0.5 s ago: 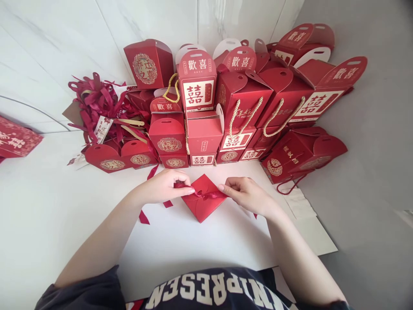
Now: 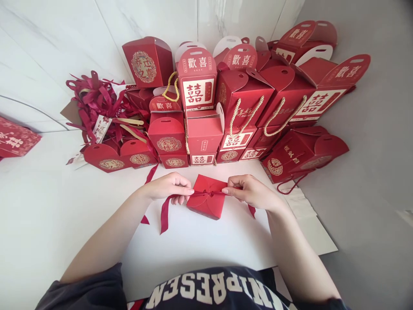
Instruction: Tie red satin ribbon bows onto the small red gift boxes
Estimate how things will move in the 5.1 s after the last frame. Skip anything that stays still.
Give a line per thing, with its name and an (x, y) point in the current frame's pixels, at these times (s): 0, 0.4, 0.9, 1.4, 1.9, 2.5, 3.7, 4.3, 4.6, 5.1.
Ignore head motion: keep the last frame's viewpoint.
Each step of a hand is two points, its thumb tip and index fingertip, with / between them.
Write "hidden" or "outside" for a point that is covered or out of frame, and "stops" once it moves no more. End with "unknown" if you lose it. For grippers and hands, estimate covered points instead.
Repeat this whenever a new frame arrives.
red satin bow ribbon: (208, 193) (207, 193) (212, 190) (211, 188) (214, 192) (206, 192) (208, 190) (207, 186) (206, 186) (194, 190)
left hand: (195, 192)/(185, 201) (178, 207)/(176, 203) (206, 187)/(205, 191) (207, 194)/(211, 189) (192, 193)/(193, 192) (200, 209)/(180, 213) (190, 200)/(190, 201) (203, 185)/(205, 187) (202, 189)/(207, 183) (202, 191)/(206, 187)
right hand: (223, 189)/(237, 196) (225, 189)/(235, 196) (225, 187)/(232, 195) (220, 194)/(210, 189) (228, 189)/(227, 199) (220, 184)/(228, 195) (223, 186)/(230, 195) (224, 186)/(229, 195) (223, 194)/(218, 196) (203, 186)/(194, 183)

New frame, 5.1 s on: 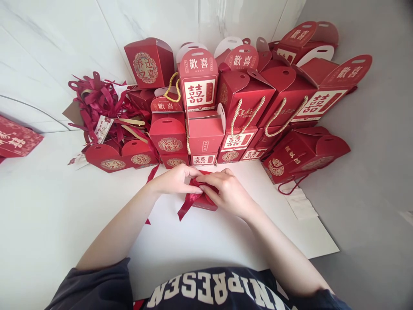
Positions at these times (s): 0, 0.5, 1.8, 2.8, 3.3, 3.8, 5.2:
red satin bow ribbon: (195, 190) (201, 183) (200, 187) (203, 183) (205, 184) (203, 186) (207, 189)
left hand: (204, 191)/(207, 187) (206, 186)/(200, 181) (204, 176)/(195, 185) (197, 185)/(204, 185) (197, 183)/(200, 185) (195, 182)/(188, 182) (190, 185)/(188, 181)
right hand: (204, 186)/(195, 183) (209, 179)/(207, 181) (212, 186)/(209, 189) (209, 188)/(202, 188) (205, 179)/(202, 180) (205, 187)/(203, 186) (221, 171)/(216, 177)

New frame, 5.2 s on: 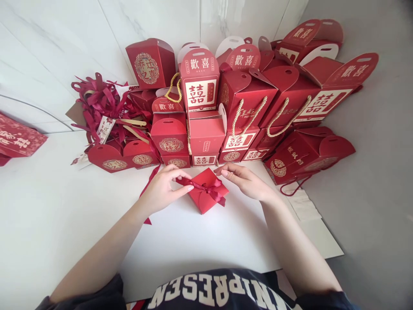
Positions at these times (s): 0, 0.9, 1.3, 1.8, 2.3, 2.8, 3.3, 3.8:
left hand: (191, 185)/(189, 181) (194, 188)/(193, 184) (197, 191)/(192, 191) (201, 199)/(186, 193) (202, 194)/(192, 201) (201, 200)/(184, 200) (199, 185)/(193, 197) (195, 185)/(188, 197)
right hand: (222, 172)/(217, 177) (217, 178)/(217, 182) (218, 191)/(217, 188) (216, 194)/(220, 195) (219, 187)/(217, 187) (221, 183)/(220, 185) (222, 178)/(215, 177) (222, 179)/(215, 179)

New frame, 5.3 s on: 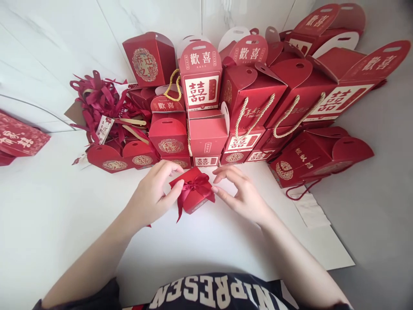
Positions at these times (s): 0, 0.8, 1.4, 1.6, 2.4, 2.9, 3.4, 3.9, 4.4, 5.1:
small red gift box: (193, 190) (194, 192) (200, 199) (201, 198) (200, 202) (199, 202) (201, 198) (202, 199) stops
red satin bow ribbon: (193, 185) (192, 188) (196, 194) (196, 193) (200, 201) (199, 201) (200, 195) (200, 195) (204, 197) (204, 197)
left hand: (180, 182)/(183, 174) (180, 194)/(182, 193) (192, 188)/(172, 197) (194, 186)/(174, 195) (199, 206)/(178, 202) (196, 210)/(173, 201) (190, 193)/(177, 201) (188, 189)/(172, 196) (204, 208)/(182, 199) (202, 210)/(176, 200)
right hand: (216, 188)/(216, 185) (209, 187)/(212, 193) (214, 192)/(223, 207) (215, 193)/(226, 208) (209, 194)/(216, 204) (211, 194)/(218, 205) (216, 192)/(221, 193) (214, 198)/(224, 208) (221, 184)/(221, 190) (212, 194)/(226, 200)

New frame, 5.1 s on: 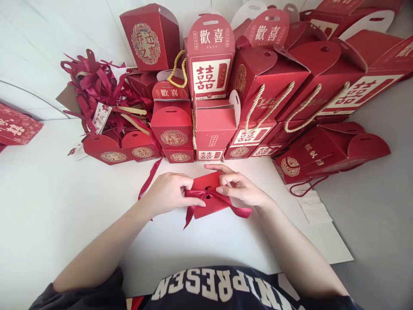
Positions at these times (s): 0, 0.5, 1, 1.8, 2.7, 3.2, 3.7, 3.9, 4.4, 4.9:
red satin bow ribbon: (208, 192) (208, 189) (207, 188) (193, 191) (206, 188) (206, 190) (205, 193) (206, 193) (207, 196) (209, 195)
left hand: (206, 205)/(179, 194) (198, 186)/(187, 199) (198, 185)/(178, 193) (198, 180)/(187, 193) (203, 184)/(183, 190) (207, 191)/(183, 190) (208, 201)/(188, 193) (208, 203)/(187, 193) (209, 207)/(190, 194) (208, 207)/(201, 195)
right hand: (216, 189)/(231, 195) (237, 178)/(235, 185) (234, 192)/(242, 211) (194, 231)/(195, 223) (225, 280)/(198, 256) unknown

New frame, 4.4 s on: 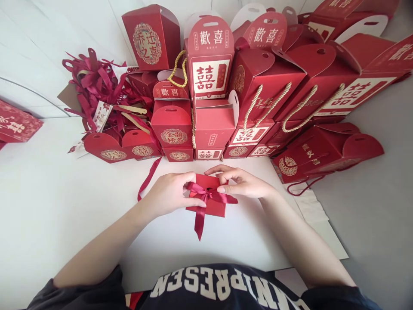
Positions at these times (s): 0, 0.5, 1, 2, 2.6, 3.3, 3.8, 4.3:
small red gift box: (206, 195) (207, 195) (207, 195) (206, 201) (205, 201) (187, 215) (100, 213) outside
red satin bow ribbon: (206, 194) (208, 193) (208, 193) (206, 198) (203, 197) (183, 208) (96, 205) outside
left hand: (208, 205)/(189, 192) (207, 205)/(200, 193) (203, 197)/(185, 191) (203, 197)/(182, 188) (195, 197)/(187, 188) (177, 230)/(184, 176) unknown
right hand: (218, 191)/(227, 196) (220, 189)/(231, 195) (222, 188)/(230, 192) (237, 218)/(237, 218) (242, 215)/(238, 213) (225, 230)/(210, 218) (218, 220)/(209, 214) (216, 217)/(208, 211)

